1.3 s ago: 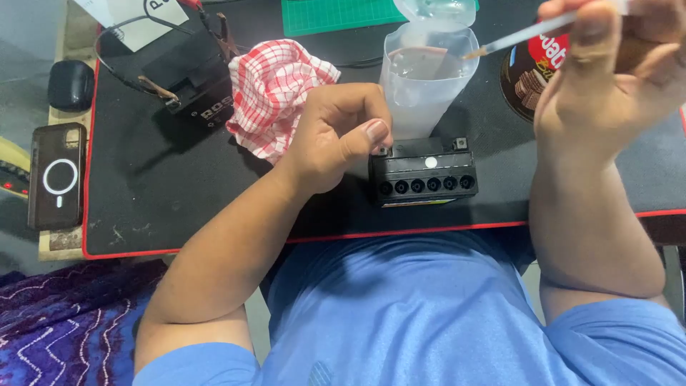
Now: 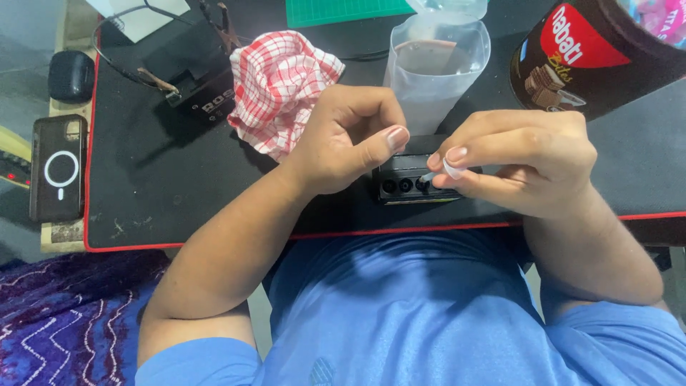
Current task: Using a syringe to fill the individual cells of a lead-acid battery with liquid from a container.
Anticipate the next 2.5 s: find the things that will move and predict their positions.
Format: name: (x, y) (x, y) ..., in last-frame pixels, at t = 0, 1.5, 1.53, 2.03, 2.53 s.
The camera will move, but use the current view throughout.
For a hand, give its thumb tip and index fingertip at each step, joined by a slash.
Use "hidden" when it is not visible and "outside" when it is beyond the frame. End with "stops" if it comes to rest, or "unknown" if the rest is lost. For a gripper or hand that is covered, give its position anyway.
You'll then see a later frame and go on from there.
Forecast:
thin clear plastic syringe: (444, 172) (452, 155) (453, 154) (462, 149) (458, 152)
left hand: (405, 134)/(393, 148) (441, 176)/(447, 169) (441, 176)/(447, 170) (442, 179)/(442, 175) (439, 184)/(438, 174)
right hand: (434, 179)/(453, 157) (454, 152)/(455, 136) (458, 150)/(459, 134) (525, 100)/(522, 77) (474, 168)/(479, 116)

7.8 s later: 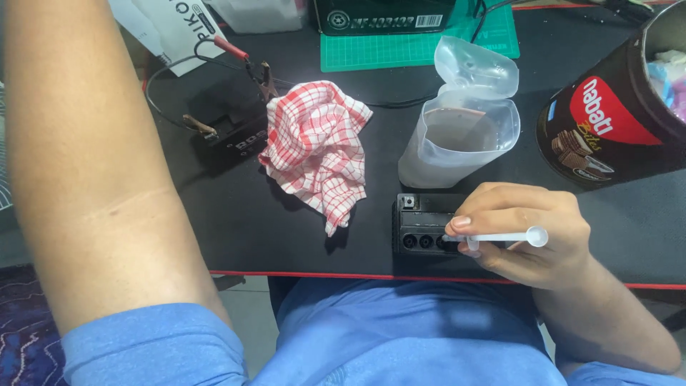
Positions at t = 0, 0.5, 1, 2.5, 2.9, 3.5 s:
right hand: (461, 238)/(461, 224) (459, 233)/(458, 224) (462, 246)/(456, 228) (457, 248)/(454, 229) (459, 233)/(467, 209) (465, 251)/(577, 198)

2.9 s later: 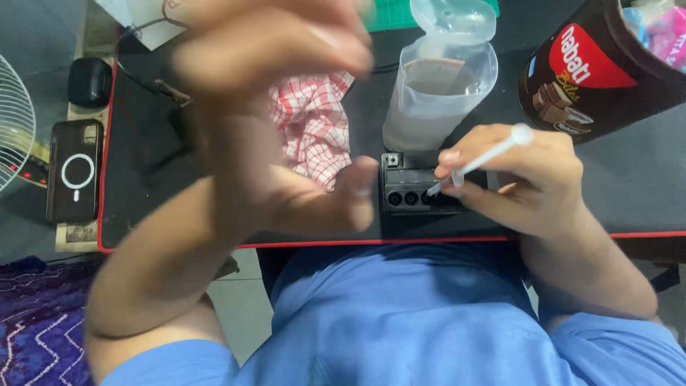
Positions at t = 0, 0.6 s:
left hand: (378, 172)/(374, 88) (410, 187)/(418, 168)
right hand: (444, 182)/(450, 155) (450, 198)/(553, 114)

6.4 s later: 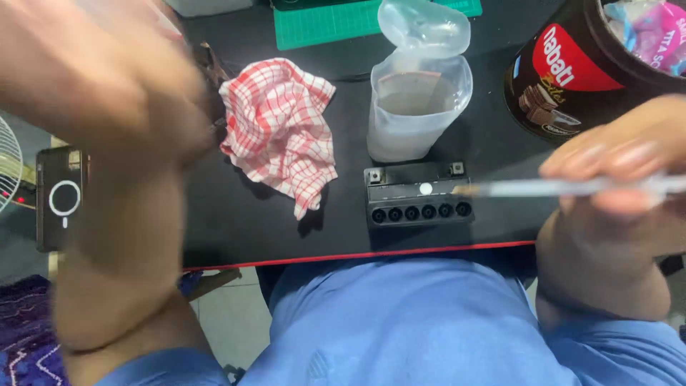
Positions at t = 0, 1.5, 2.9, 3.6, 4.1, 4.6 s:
thin clear plastic syringe: (579, 188) (447, 188) (429, 209) (432, 193) (422, 212) (421, 207)
left hand: (113, 36)/(115, 69) (422, 177)/(389, 177) (390, 184)/(371, 191) (389, 192)/(373, 197) (397, 207)/(387, 202) (418, 222)/(405, 202)
right hand: (609, 186)/(606, 165) (462, 175)/(483, 162) (450, 208)/(458, 203) (435, 186)/(458, 176) (430, 211)/(449, 202) (438, 206)/(441, 196)

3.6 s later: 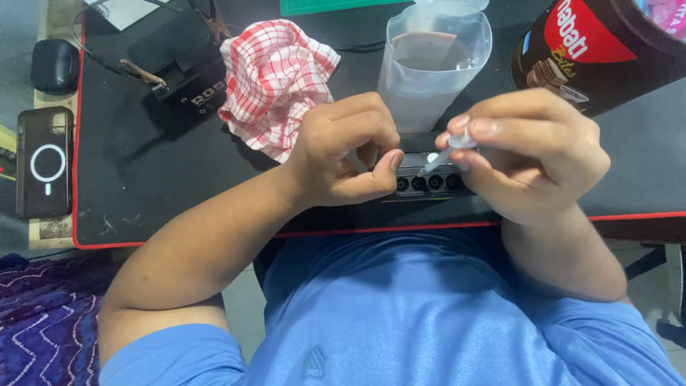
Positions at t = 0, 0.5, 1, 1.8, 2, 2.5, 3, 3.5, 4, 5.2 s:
thin clear plastic syringe: (446, 153) (435, 173) (434, 168) (448, 155) (453, 156) (456, 154) (458, 153) (457, 160) (556, 70) (520, 5)
left hand: (401, 153)/(384, 158) (409, 168)/(399, 162) (430, 183)/(418, 162) (433, 179)/(434, 170) (432, 177)/(435, 171) (431, 181)/(425, 175) (431, 188)/(429, 138) (427, 191)/(439, 124) (368, 114)/(369, 120) (375, 113)/(373, 124)
right hand: (448, 148)/(475, 134) (442, 173)/(465, 161) (452, 167)/(456, 155) (469, 152)/(497, 95) (504, 128)/(564, 66) (527, 119)/(566, 54) (528, 89)/(421, 101) (517, 110)/(413, 123) outside/(560, 23) (642, 30)/outside

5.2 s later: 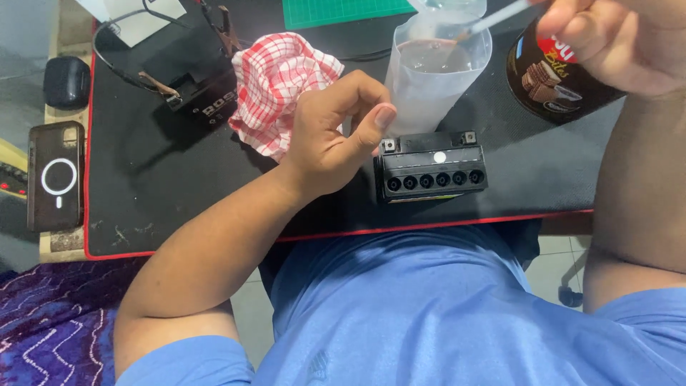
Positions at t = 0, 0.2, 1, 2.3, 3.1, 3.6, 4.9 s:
thin clear plastic syringe: (512, 11) (568, 22) (468, 173) (444, 166) (446, 162) (450, 156) (468, 153)
left hand: (388, 110)/(385, 121) (387, 109)/(384, 124) (402, 127)/(397, 139) (434, 191)/(437, 168) (432, 188)/(426, 156) (433, 190)/(398, 147) (428, 165)/(445, 137)
right hand: (628, 31)/outside (657, 22)/(653, 15) (508, 179)/(507, 160) (442, 170)/(434, 149) (449, 161)/(453, 135) (474, 146)/(498, 98) (461, 171)/(555, 70)

